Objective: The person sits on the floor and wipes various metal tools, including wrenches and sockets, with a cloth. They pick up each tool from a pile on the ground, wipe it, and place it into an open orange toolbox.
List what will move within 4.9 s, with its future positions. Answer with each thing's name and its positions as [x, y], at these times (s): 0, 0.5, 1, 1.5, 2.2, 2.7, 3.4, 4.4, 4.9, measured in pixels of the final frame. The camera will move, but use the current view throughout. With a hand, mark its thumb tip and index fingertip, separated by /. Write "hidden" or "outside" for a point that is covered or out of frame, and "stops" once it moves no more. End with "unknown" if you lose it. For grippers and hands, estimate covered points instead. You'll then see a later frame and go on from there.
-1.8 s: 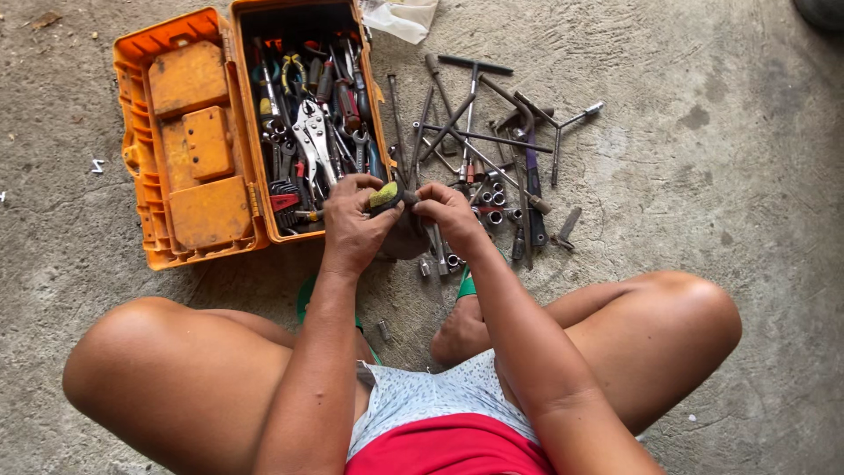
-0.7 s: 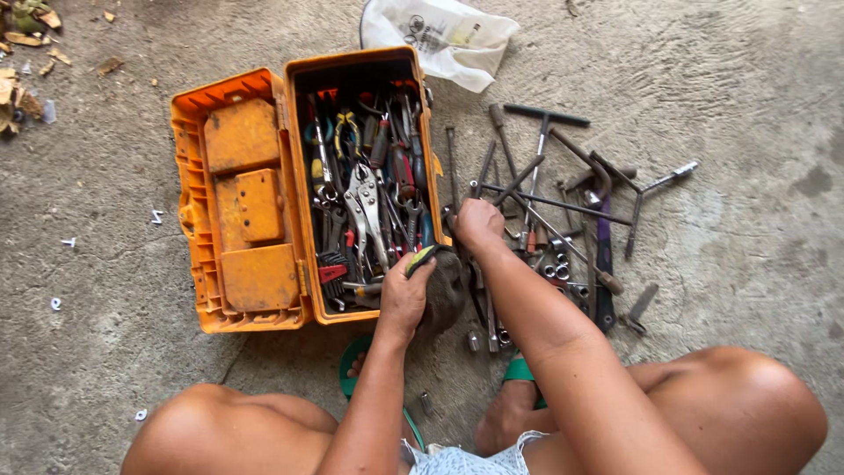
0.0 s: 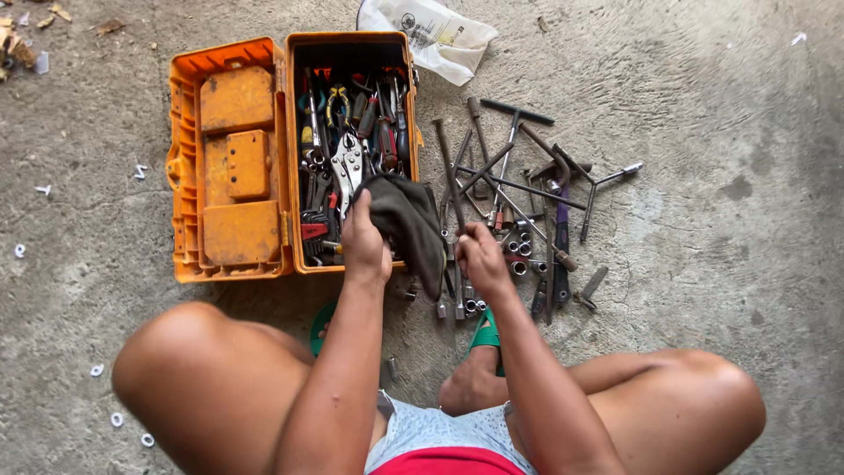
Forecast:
green and dark gray cloth: [409, 227] [413, 227] [418, 219] [424, 226] [464, 252] [484, 300] [461, 294] [391, 281] [377, 262]
long dark metal rod with flat head: [450, 178] [409, 262] [407, 246] [417, 256] [454, 186] [541, 193] [550, 201] [456, 148] [328, 124]
left hand: [361, 195]/[380, 187] [358, 187]/[365, 194] [364, 192]/[393, 192] [376, 188]/[396, 189] [454, 230]/[452, 235] [488, 271]/[484, 270] [484, 262]/[472, 268] [357, 239]/[375, 240] [349, 216]/[365, 225]
right hand: [464, 238]/[459, 239] [438, 286]/[438, 281] [441, 276]/[423, 289] [440, 276]/[426, 288] [477, 218]/[472, 215] [544, 166]/[530, 181] [567, 173]/[548, 182] [489, 117]/[491, 123] [349, 140]/[357, 140]

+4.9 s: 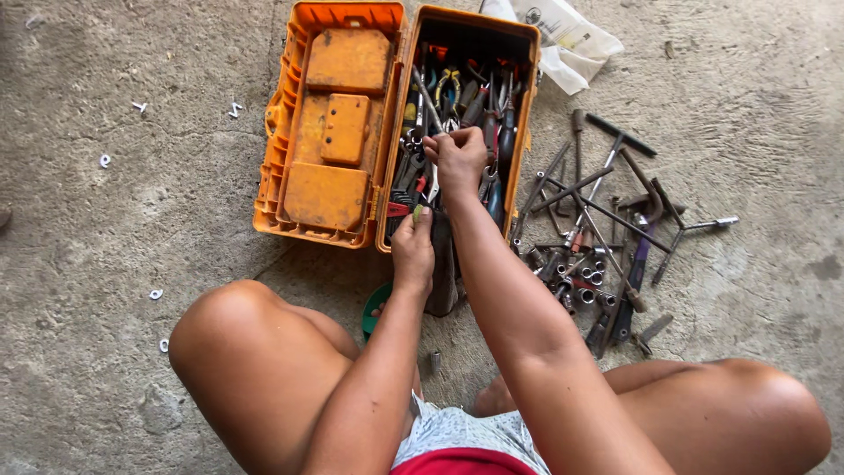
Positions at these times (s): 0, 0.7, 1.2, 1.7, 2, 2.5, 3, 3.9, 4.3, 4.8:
green and dark gray cloth: [440, 261] [472, 258] [490, 259] [489, 261] [489, 258] [508, 237] [525, 245] [546, 266] [560, 311] [487, 305]
silver socket extension bar: hidden [532, 291] [532, 291] [530, 290] [563, 274] [541, 309] [553, 307] [586, 265] [627, 284] [534, 257]
left hand: [424, 208]/[436, 221] [463, 208]/[471, 217] [482, 218]/[489, 221] [473, 221]/[484, 222] [470, 212]/[487, 213] [488, 210]/[491, 213] [505, 234]/[525, 236] [550, 276]/[550, 269] [581, 313]/[581, 289] [482, 249]/[476, 244]
right hand: [441, 129]/[448, 131] [531, 239]/[529, 240] [504, 287]/[511, 282] [511, 303]/[518, 303] [534, 275]/[539, 284] [507, 293]/[516, 289] [539, 281]/[520, 293] [586, 250]/[574, 236] [644, 241]/[626, 256] [538, 233]/[526, 236]

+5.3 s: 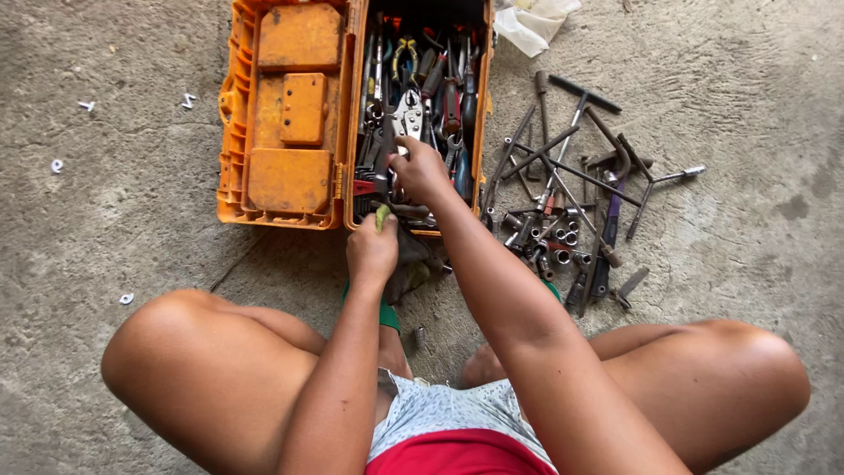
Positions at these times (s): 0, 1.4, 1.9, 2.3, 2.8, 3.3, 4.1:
green and dark gray cloth: [409, 257] [476, 230] [472, 225] [485, 211] [503, 222] [488, 237] [473, 203]
T-wrench with thick black handle and silver shaft: [575, 205] [575, 205] [571, 191] [577, 205] [591, 259] [580, 264] [610, 248]
left hand: [392, 216]/[384, 223] [470, 192]/[475, 201] [461, 183]/[474, 189] [468, 175]/[480, 171] [510, 200]/[494, 188] [505, 212]/[481, 190] [449, 191]/[471, 177]
right hand: [394, 161]/[399, 146] [520, 245]/[521, 244] [566, 218]/[575, 203] [568, 218]/[569, 220] [571, 255]/[565, 245] [564, 251]/[555, 241] [587, 245]/[586, 243]

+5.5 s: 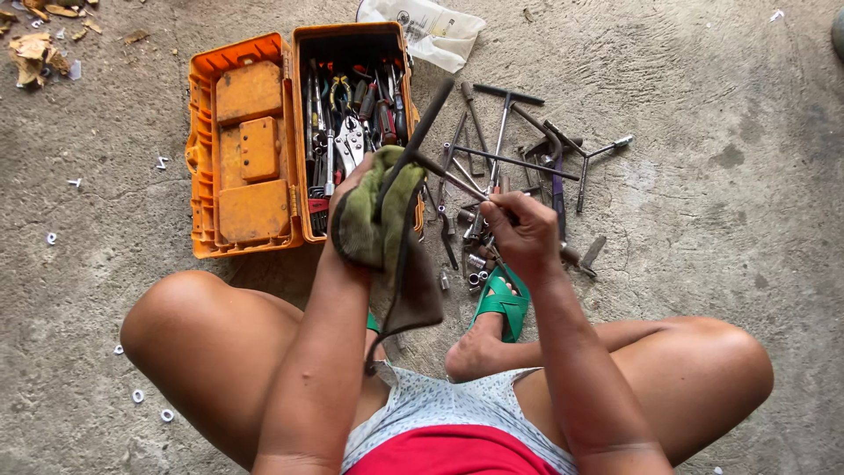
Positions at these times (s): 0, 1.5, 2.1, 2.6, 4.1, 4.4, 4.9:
green and dark gray cloth: [386, 231] [482, 220] [459, 223] [431, 236] [409, 225] [374, 213] [336, 204]
T-wrench with thick black handle and silver shaft: [477, 194] [497, 198] [521, 186] [522, 184] [497, 177] [437, 178] [352, 95]
left hand: [366, 151]/[393, 154] [496, 203]/[492, 194] [466, 228]/[461, 221] [439, 182]/[434, 197] [353, 161]/[375, 167] [301, 185]/[310, 184] [275, 187]/[286, 188]
right hand: [484, 204]/[487, 203] [500, 178]/[504, 165] [588, 136]/[588, 136] [620, 142]/[609, 153] [596, 151]/[590, 158] [525, 171]/[518, 171] [367, 132]/[365, 127]

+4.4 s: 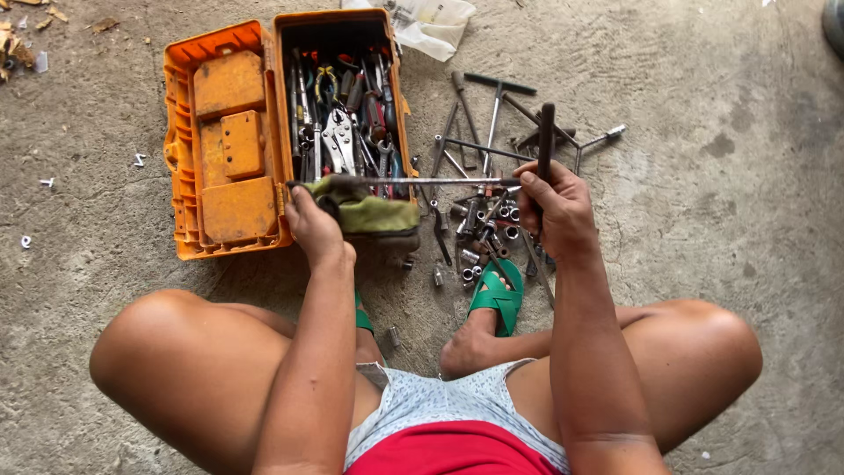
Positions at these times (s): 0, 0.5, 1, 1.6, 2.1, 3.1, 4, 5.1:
green and dark gray cloth: [369, 215] [329, 208] [277, 190] [319, 195] [399, 181] [487, 165] [429, 201] [427, 205]
T-wrench with thick black handle and silver shaft: [435, 182] [336, 88] [329, 104] [327, 110] [334, 103] stops
thin all-black T-wrench: [498, 152] [498, 152] [498, 152] [498, 152] [498, 152] hidden [508, 171] [513, 190]
left hand: [292, 189]/[301, 186] [265, 192]/[276, 192] [226, 179]/[241, 182] [282, 176]/[292, 179] [390, 176]/[397, 174] [425, 144]/[451, 152] [408, 177]/[420, 175] [432, 171]/[427, 180]
right hand: [527, 175]/[520, 174] [360, 132]/[358, 126] [347, 168]/[335, 164] [349, 186]/[339, 169] [412, 176]/[398, 180] [508, 121]/[492, 120] [516, 183]/[518, 180] [524, 211]/[518, 206]

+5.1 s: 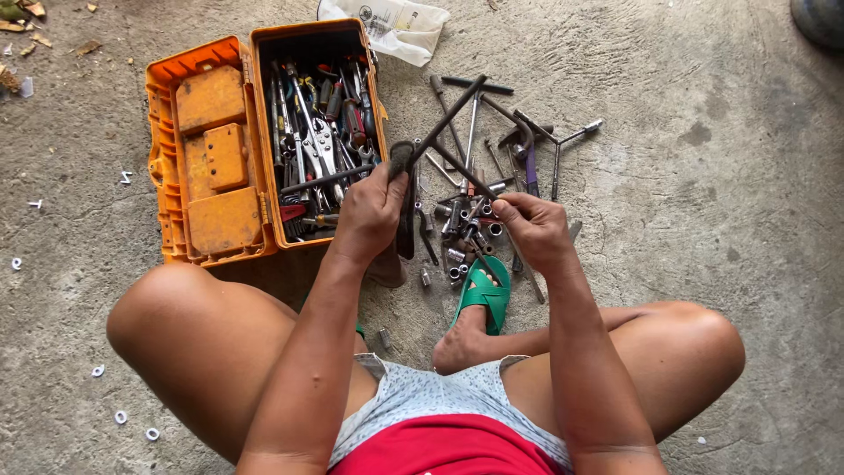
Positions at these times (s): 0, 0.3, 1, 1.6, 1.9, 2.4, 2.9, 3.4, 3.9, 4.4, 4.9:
green and dark gray cloth: [400, 205] [387, 188] [373, 169] [401, 211] [402, 209] [442, 199] [444, 202] [392, 197] [419, 193] [432, 177] [438, 161]
thin all-black T-wrench: [477, 183] [450, 205] [480, 191] [479, 195] [474, 201] [456, 199] [465, 190] [571, 125] [469, 174] [488, 195] [516, 192]
left hand: [401, 172]/[398, 181] [391, 154]/[388, 169] [318, 136]/[353, 136] [360, 155]/[387, 161] [400, 178]/[407, 170] [443, 204]/[447, 199] [444, 212]/[443, 205] [396, 201]/[396, 194] [363, 176]/[386, 172] [483, 210]/[481, 176] [498, 202]/[505, 177]
right hand: [492, 203]/[487, 200] [464, 219]/[462, 213] [480, 201]/[484, 194] [481, 202]/[487, 198] [469, 207]/[476, 204] [456, 207]/[447, 209] [474, 187]/[476, 196] [564, 119]/[562, 135] [488, 151]/[468, 150] [499, 188]/[493, 157] [537, 188]/[518, 134]

